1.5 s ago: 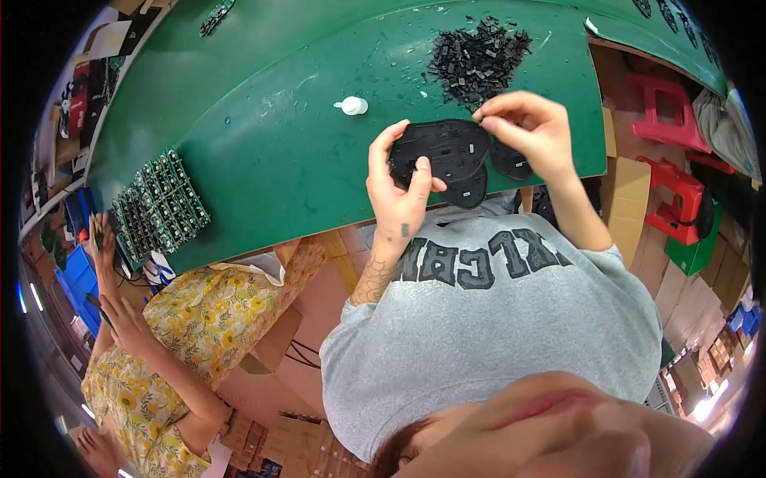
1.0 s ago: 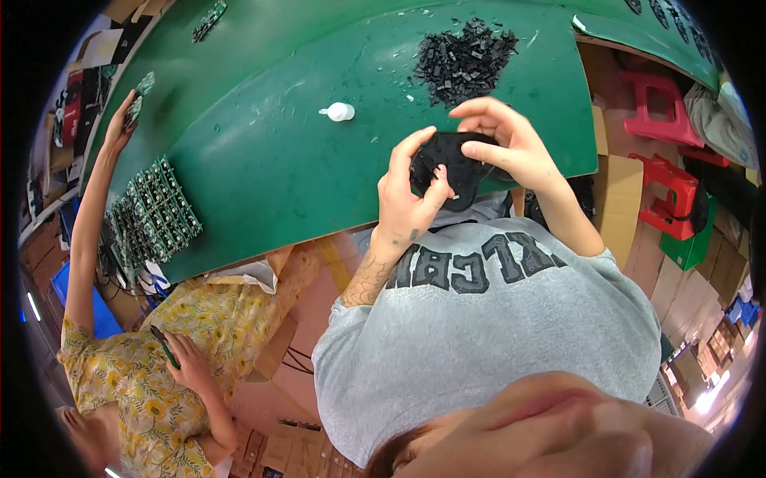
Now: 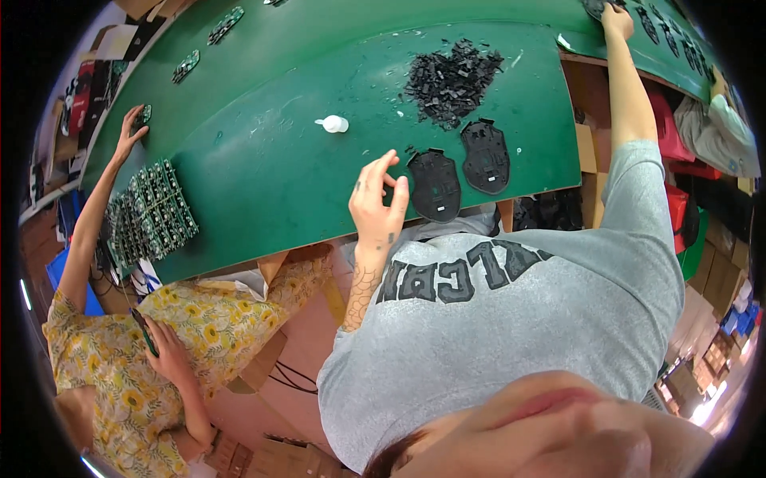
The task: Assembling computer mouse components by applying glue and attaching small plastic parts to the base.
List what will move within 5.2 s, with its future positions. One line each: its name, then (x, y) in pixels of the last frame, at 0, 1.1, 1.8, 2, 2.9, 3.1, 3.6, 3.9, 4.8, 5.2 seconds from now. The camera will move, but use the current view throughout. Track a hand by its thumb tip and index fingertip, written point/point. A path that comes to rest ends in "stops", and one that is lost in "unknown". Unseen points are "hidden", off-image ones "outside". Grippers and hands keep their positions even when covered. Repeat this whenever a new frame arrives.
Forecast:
black mouse base: (433, 184) (431, 185) (426, 183) (425, 180) (414, 176) (408, 172) (427, 151) (458, 148) outside (552, 6)
black mouse base: (485, 155) (485, 155) (485, 155) (485, 155) (485, 155) (485, 155) (485, 155) (485, 155) (476, 188) (399, 190)
small black plastic part: hidden hidden hidden hidden hidden (454, 126) (440, 140) hidden hidden hidden
left hand: (400, 178)/(390, 152) (416, 177)/(403, 154) (411, 175)/(397, 156) (414, 171)/(397, 153) (405, 166)/(390, 144) (401, 165)/(376, 138) (428, 164)/(405, 135) (441, 161)/(428, 128) (471, 174)/(464, 150) (388, 185)/(361, 158)
right hand: (602, 1)/(609, 2) (463, 133)/(461, 124) (455, 136)/(450, 128) (459, 128)/(459, 121) (461, 121)/(460, 114) (461, 130)/(458, 122) (452, 138)/(450, 130) (461, 143)/(456, 120) outside (451, 128)/(445, 121)

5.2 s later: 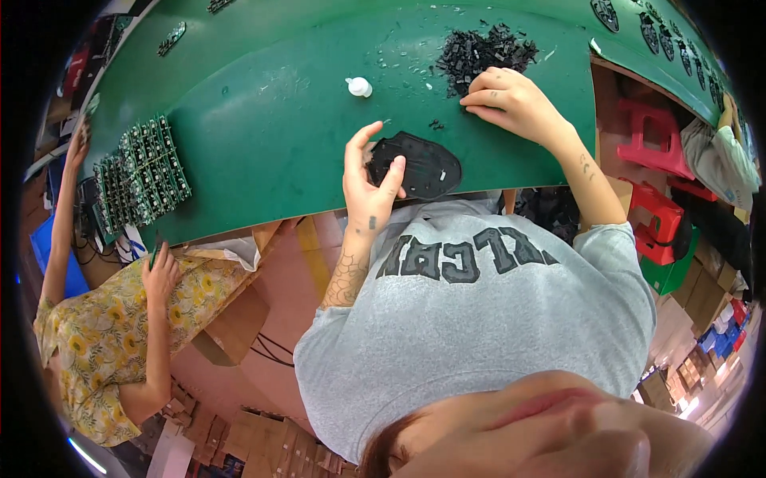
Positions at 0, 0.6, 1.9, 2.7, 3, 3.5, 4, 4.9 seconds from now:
black mouse base: (416, 165) (428, 147) outside (591, 3) hidden hidden hidden hidden
black mouse base: hidden hidden hidden hidden hidden hidden (561, 201) (438, 192)
left hand: (403, 158)/(378, 126) (420, 147)/(403, 119) (452, 173)/(453, 135) (495, 185)/(530, 168) (488, 182)/(522, 167) (481, 186)/(518, 176) (506, 193)/(537, 174) (408, 207)/(409, 169)
right hand: (476, 110)/(471, 102) (452, 137)/(453, 127) outside (536, 172)/(551, 183) (548, 159)/(552, 174) (545, 162)/(547, 174) (568, 205)/(573, 205) (453, 199)/(438, 166)

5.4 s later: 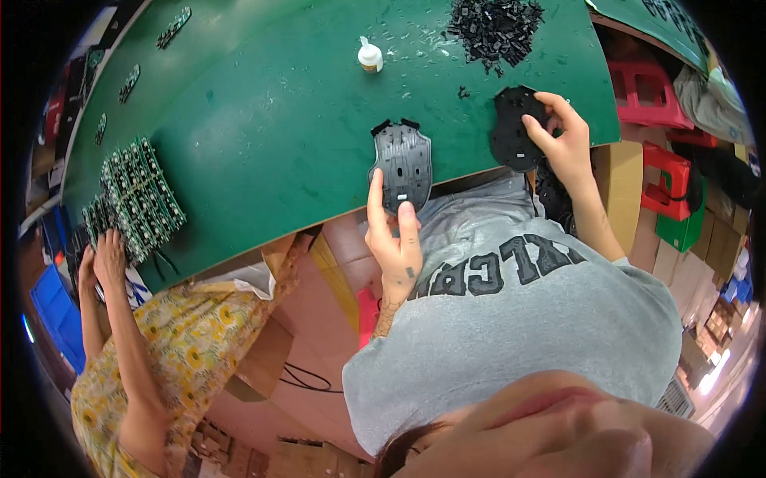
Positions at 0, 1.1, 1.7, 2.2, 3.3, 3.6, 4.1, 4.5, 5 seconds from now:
black mouse base: (402, 166) (420, 145) stops
left hand: (405, 203)/(374, 173) (501, 207)/(516, 192) (505, 199)/(522, 170) (503, 200)/(520, 170) (470, 208)/(482, 184) (449, 202)/(454, 177) (455, 195)/(461, 169) stops
right hand: (523, 121)/(528, 97) (531, 123)/(536, 122) (535, 137)/(527, 127) (527, 147)/(525, 138) (471, 93)/(471, 84) (466, 140)/(462, 134) (463, 141)/(450, 134) (472, 143)/(462, 135) (467, 149)/(459, 142)

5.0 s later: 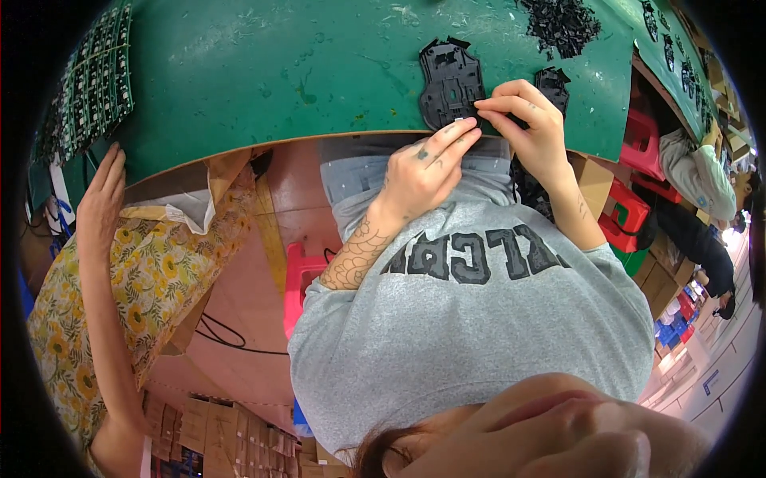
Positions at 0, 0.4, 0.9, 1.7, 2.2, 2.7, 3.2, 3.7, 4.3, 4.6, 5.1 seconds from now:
small white glue bottle: outside outside outside (636, 130) (586, 153) (583, 151) (566, 141) (531, 123) (559, 92) (518, 15) (501, 8)
left hand: (454, 158)/(476, 134) (454, 158)/(477, 134) (449, 160)/(473, 133) (460, 178)/(490, 161) (487, 177)/(520, 156) unknown
right hand: (486, 113)/(483, 102) (487, 114)/(485, 105) (493, 35)/(503, 0) (643, 139)/(631, 122) (566, 137)/(571, 138) (558, 135)/(565, 139) (530, 125)/(542, 123) (489, 111)/(507, 107) (514, 88)/(524, 67) (479, 29)/(478, 3) outside

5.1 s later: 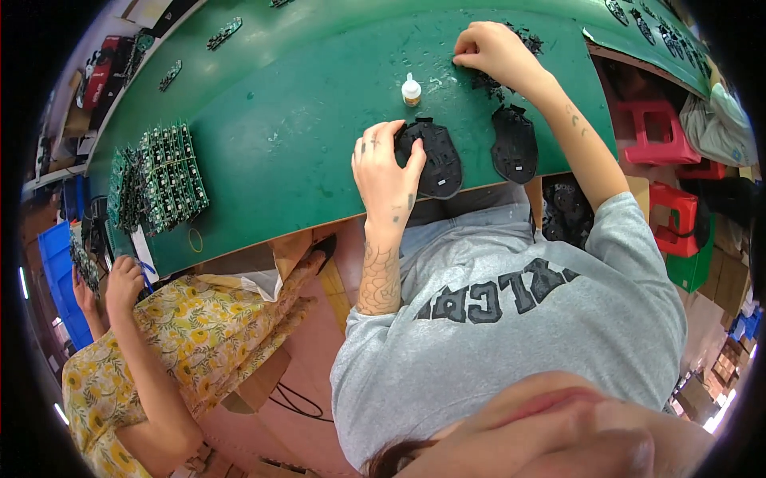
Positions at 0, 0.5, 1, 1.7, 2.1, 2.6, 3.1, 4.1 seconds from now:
black mouse base: (432, 158) (448, 164) (483, 140) (556, 5) (581, 8) (594, 16) hidden hidden
black mouse base: (513, 145) (513, 145) (513, 145) (513, 145) (513, 145) (470, 163) (465, 150) (515, 13)
left hand: (417, 144)/(400, 124) (436, 168)/(419, 140) (467, 156)/(445, 119) (488, 145)/(482, 99) (461, 163)/(454, 126) (456, 159)/(442, 135) (455, 153)/(435, 122) (454, 177)/(429, 133)
right hand: (460, 57)/(459, 48) (466, 68)/(464, 57) (494, 131)/(497, 123) (570, 3)/outside outside (493, 96)/(491, 89) (498, 127)/(495, 119) (531, 7)/(530, 1)

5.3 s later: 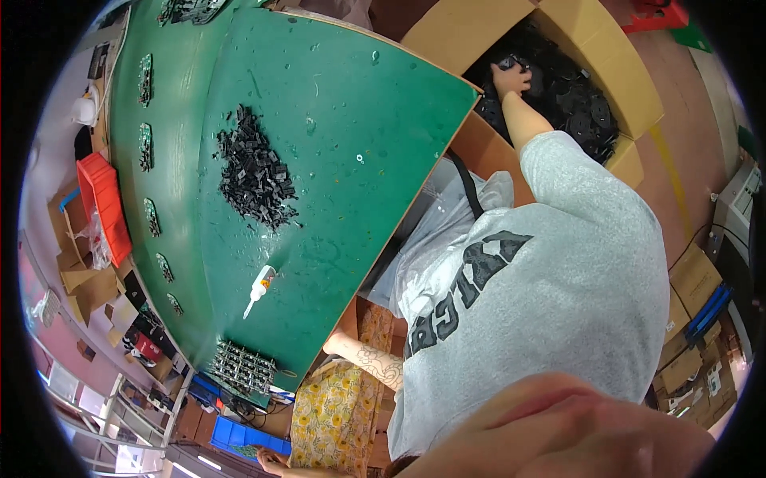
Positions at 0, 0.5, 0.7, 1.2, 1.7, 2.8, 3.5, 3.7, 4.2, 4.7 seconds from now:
small white glue bottle: (261, 284) (261, 284) (261, 284) (261, 284) (261, 284) (261, 284) (220, 262) (215, 250) (225, 265) (225, 265)
black mouse base: hidden hidden hidden hidden hidden (545, 54) (265, 363) stops
black mouse base: hidden hidden hidden hidden hidden (556, 41) (330, 258) (317, 262) stops
black mouse base: hidden hidden hidden hidden hidden (555, 33) (294, 198) (286, 207) (283, 211) (307, 239)
left hand: (279, 354)/(275, 346) (252, 384)/(250, 377) (247, 394)/(246, 388) (235, 415)/(236, 411) (242, 442)/(244, 438) (347, 291)/(354, 274) (223, 242)/(216, 244) (223, 234)/(210, 235) (263, 261)/(246, 261) (255, 290)/(248, 292)
right hand: (489, 63)/(520, 64) (478, 61)/(511, 58) (484, 61)/(523, 59) (481, 65)/(512, 54) (485, 59)/(516, 44) (568, 49)/(544, 38) (306, 230)/(281, 224) (304, 232)/(280, 236) (299, 234)/(272, 244) (381, 139)/(350, 158)

